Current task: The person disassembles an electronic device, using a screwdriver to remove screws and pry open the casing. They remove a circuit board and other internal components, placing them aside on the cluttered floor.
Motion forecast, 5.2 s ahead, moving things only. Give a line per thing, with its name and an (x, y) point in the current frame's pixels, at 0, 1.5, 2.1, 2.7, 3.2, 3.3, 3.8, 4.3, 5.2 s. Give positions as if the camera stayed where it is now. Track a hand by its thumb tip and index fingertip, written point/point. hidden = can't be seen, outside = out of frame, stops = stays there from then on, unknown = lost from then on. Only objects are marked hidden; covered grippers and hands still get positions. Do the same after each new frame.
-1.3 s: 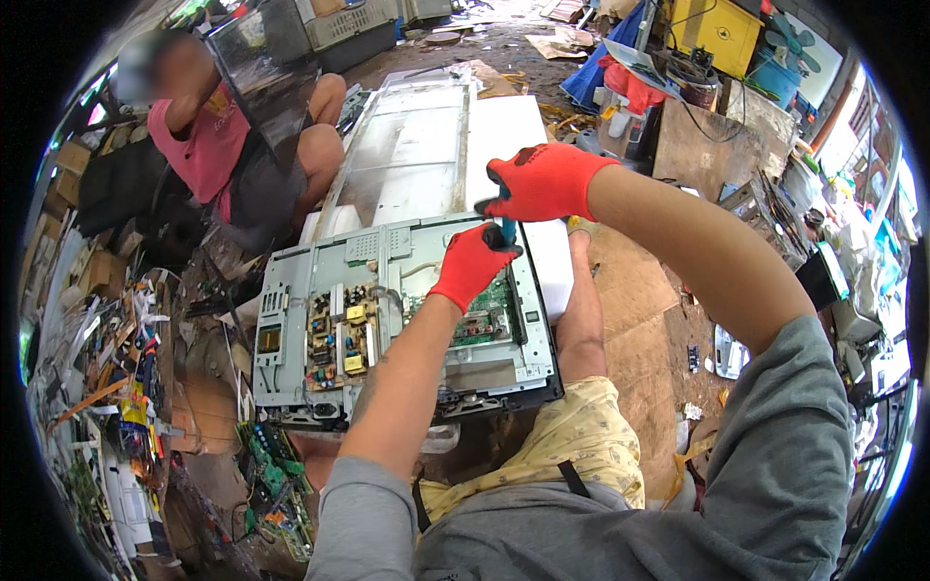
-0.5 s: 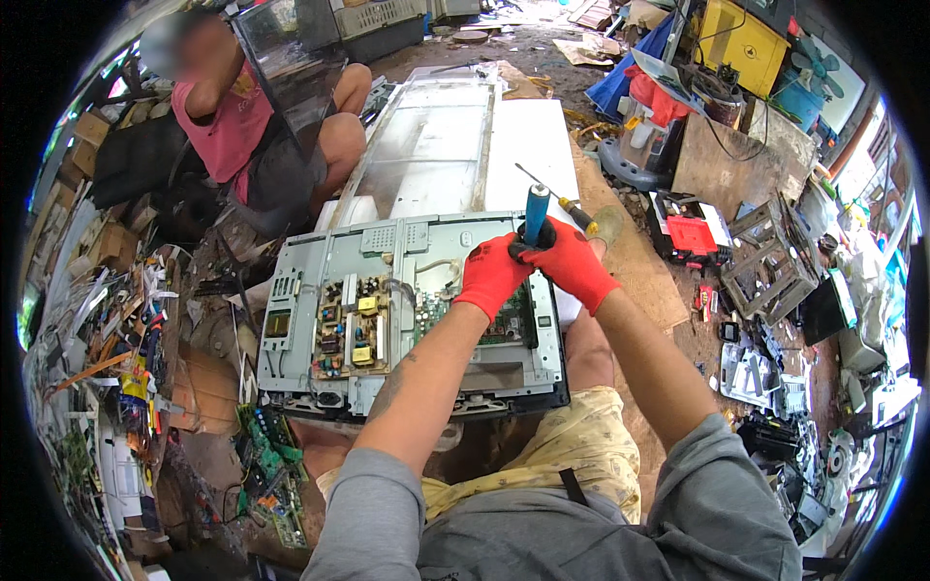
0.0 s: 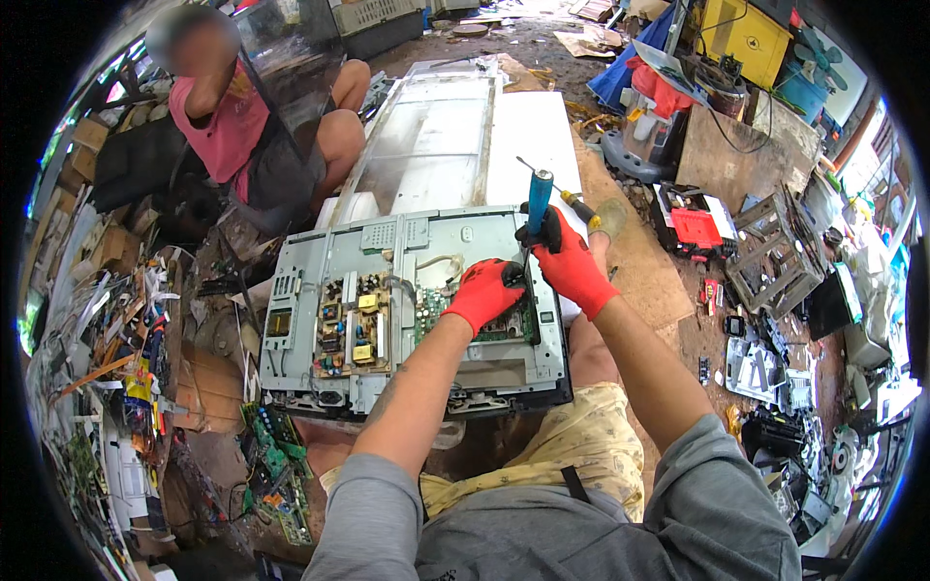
blue-handled screwdriver: (535, 221) (620, 206) (671, 305) (572, 318) (582, 333) (584, 330) (562, 332) (560, 333) (532, 327)
green circuit board: (494, 320) (494, 320) (494, 320) (494, 320) (494, 320) (494, 320) (489, 311) (409, 252) (196, 485)
left hand: (518, 291)/(514, 274) (533, 276)/(527, 263) (509, 288)/(495, 278) (262, 404)/(251, 394) (176, 375)/(157, 365) (261, 383)/(238, 356) (496, 349)/(491, 271) (428, 285)/(393, 211) (206, 481)/(201, 486)
right hand: (534, 243)/(529, 212) (604, 236)/(606, 216) (662, 315)/(654, 309) (566, 344)/(565, 313) (574, 358)/(576, 333) (575, 354)/(576, 333) (554, 354)/(561, 343) (550, 356)/(557, 344) (540, 360)/(540, 336)

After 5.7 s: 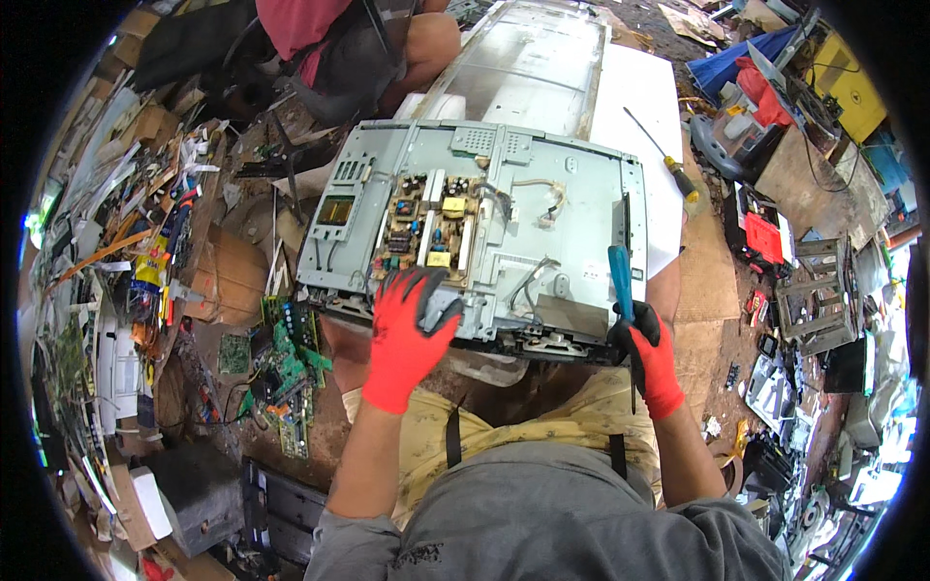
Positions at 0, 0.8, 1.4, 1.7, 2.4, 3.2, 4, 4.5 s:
blue-handled screwdriver: (625, 298) (618, 302) (613, 296) (615, 296) (608, 294) (615, 295) (426, 245) (450, 220)
left hand: (445, 308)/(424, 270) (444, 236)/(384, 197) (406, 210)/(382, 203) (402, 211)/(384, 210) (389, 228)/(372, 225) (370, 273)/(370, 255) (370, 266)/(372, 249) (353, 359)/(346, 348)
right hand: (625, 322)/(620, 309) (615, 324)/(616, 312) (610, 316)/(610, 311) (610, 317)/(610, 311) (607, 315)/(607, 308) (614, 319)/(613, 307) (447, 272)/(449, 243) (468, 248)/(469, 220)

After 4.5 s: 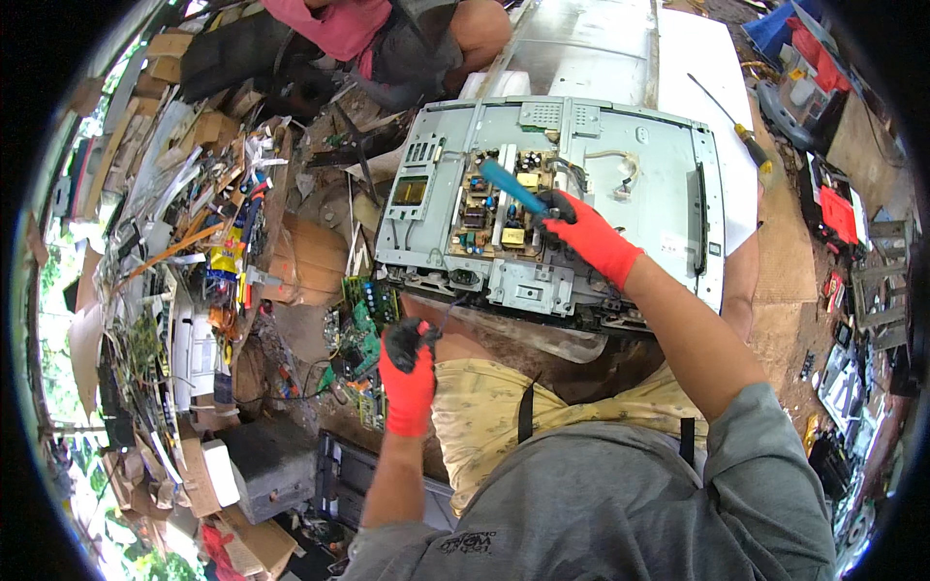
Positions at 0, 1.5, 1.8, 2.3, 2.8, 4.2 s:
left hand: (430, 336)/(423, 325) (448, 296)/(436, 273) (448, 295)/(456, 263) (436, 291)/(442, 252) (441, 300)/(446, 263) (453, 261)/(451, 238)
right hand: (543, 224)/(542, 196) (542, 225)/(544, 196) (540, 223)/(544, 192) (539, 223)/(539, 200) (535, 222)/(533, 201) (482, 278)/(477, 221)

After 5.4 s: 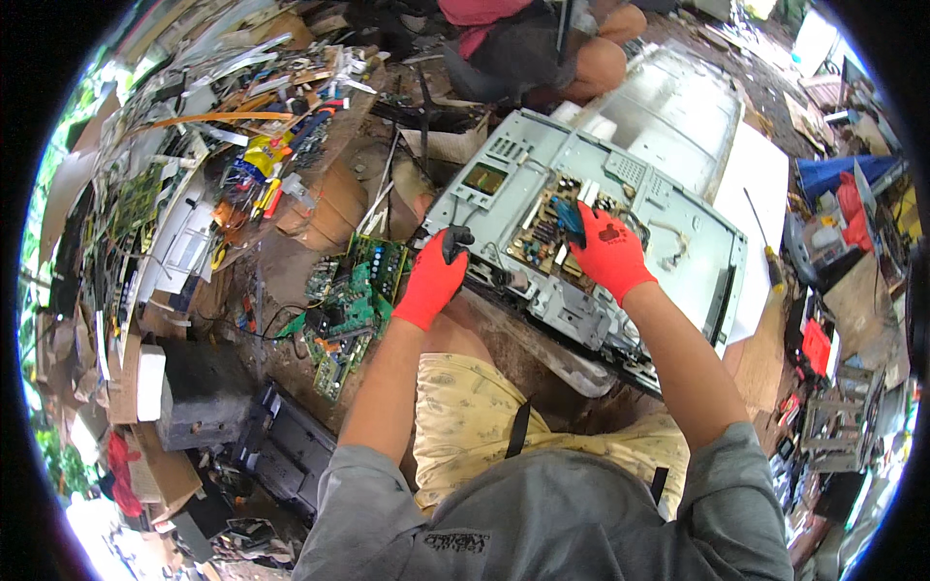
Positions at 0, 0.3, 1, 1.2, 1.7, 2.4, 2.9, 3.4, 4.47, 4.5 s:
blue-handled screwdriver: (571, 221) (540, 174) (476, 173) (475, 174) (474, 202) (461, 209) (498, 206) (477, 212) (499, 210) (496, 209)
left hand: (463, 253)/(464, 239) (452, 260)/(461, 235) (478, 242)/(484, 225) (477, 243)/(484, 226) (476, 242)/(482, 231) (471, 244)/(477, 229) (482, 246)/(491, 232) (470, 234)/(486, 219) (499, 244)/(505, 224) (495, 242)/(500, 221)
right hand: (573, 244)/(583, 203) (533, 194)/(535, 115) (467, 178)/(458, 123) (463, 179)/(457, 124) (446, 175)/(467, 137) (438, 189)/(431, 142) (489, 181)/(504, 181) (478, 186)/(500, 189) (512, 176)/(480, 185) (499, 183)/(478, 185)

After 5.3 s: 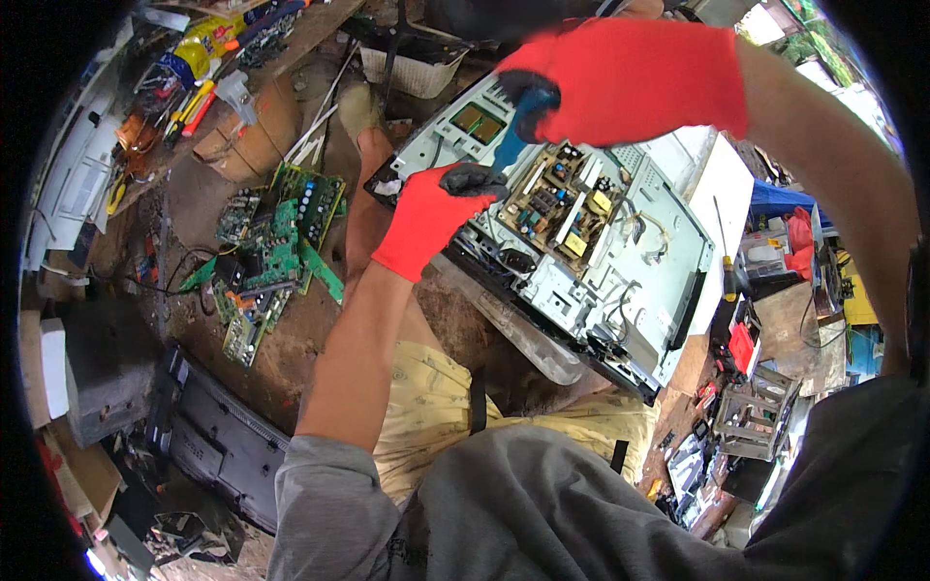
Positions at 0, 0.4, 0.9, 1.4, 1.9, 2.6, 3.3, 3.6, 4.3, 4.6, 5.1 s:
blue-handled screwdriver: (510, 147) (511, 163) (499, 166) (492, 146) (503, 156) (507, 136) (496, 146) (498, 159) (499, 150) (498, 155) (500, 160)
left hand: (495, 197)/(492, 180) (489, 201)/(482, 180) (491, 195)/(480, 178) (492, 185)/(476, 172) (497, 187)/(491, 173) (502, 165)/(493, 146) (522, 156)/(505, 129) (502, 163)/(483, 143) (515, 169)/(496, 140) (505, 181)/(486, 164) (455, 212)/(450, 186)
right hand: (572, 139)/(526, 111) (523, 140)/(535, 108) (521, 151)/(524, 115) (529, 132)/(506, 98) (533, 135)/(517, 110) (550, 124)/(512, 102) (518, 122)/(499, 98) (510, 143)/(475, 109) (526, 129)/(493, 88) (540, 136)/(512, 97) (580, 172)/(533, 138)

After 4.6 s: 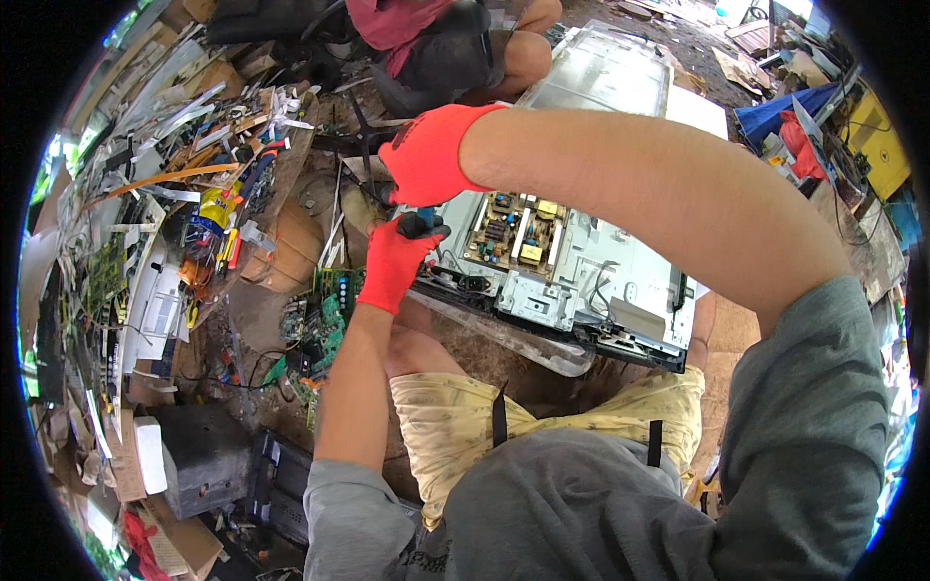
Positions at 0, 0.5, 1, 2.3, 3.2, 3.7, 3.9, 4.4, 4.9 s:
blue-handled screwdriver: (427, 216) (442, 216) (652, 202) (661, 242) stops
black power socket with wires: (475, 285) (475, 285) (475, 285) (483, 280) (529, 278) (517, 268) (534, 239) (544, 246) (564, 242)
left hand: (448, 230)/(434, 223) (442, 266)/(433, 248) (431, 258)/(424, 248) (426, 293)/(418, 277) (426, 308)/(417, 284) (449, 317)/(438, 286) (448, 314)/(437, 279) (465, 303)/(461, 277) (443, 305)/(441, 279)
right hand: (428, 195)/(407, 177) (469, 203)/(429, 197) (673, 238)/(679, 221) (488, 292)/(490, 263) (532, 250)/(531, 246) (522, 270)/(531, 254) (525, 244)/(533, 233) (544, 247)/(546, 240) (573, 233)/(565, 228)

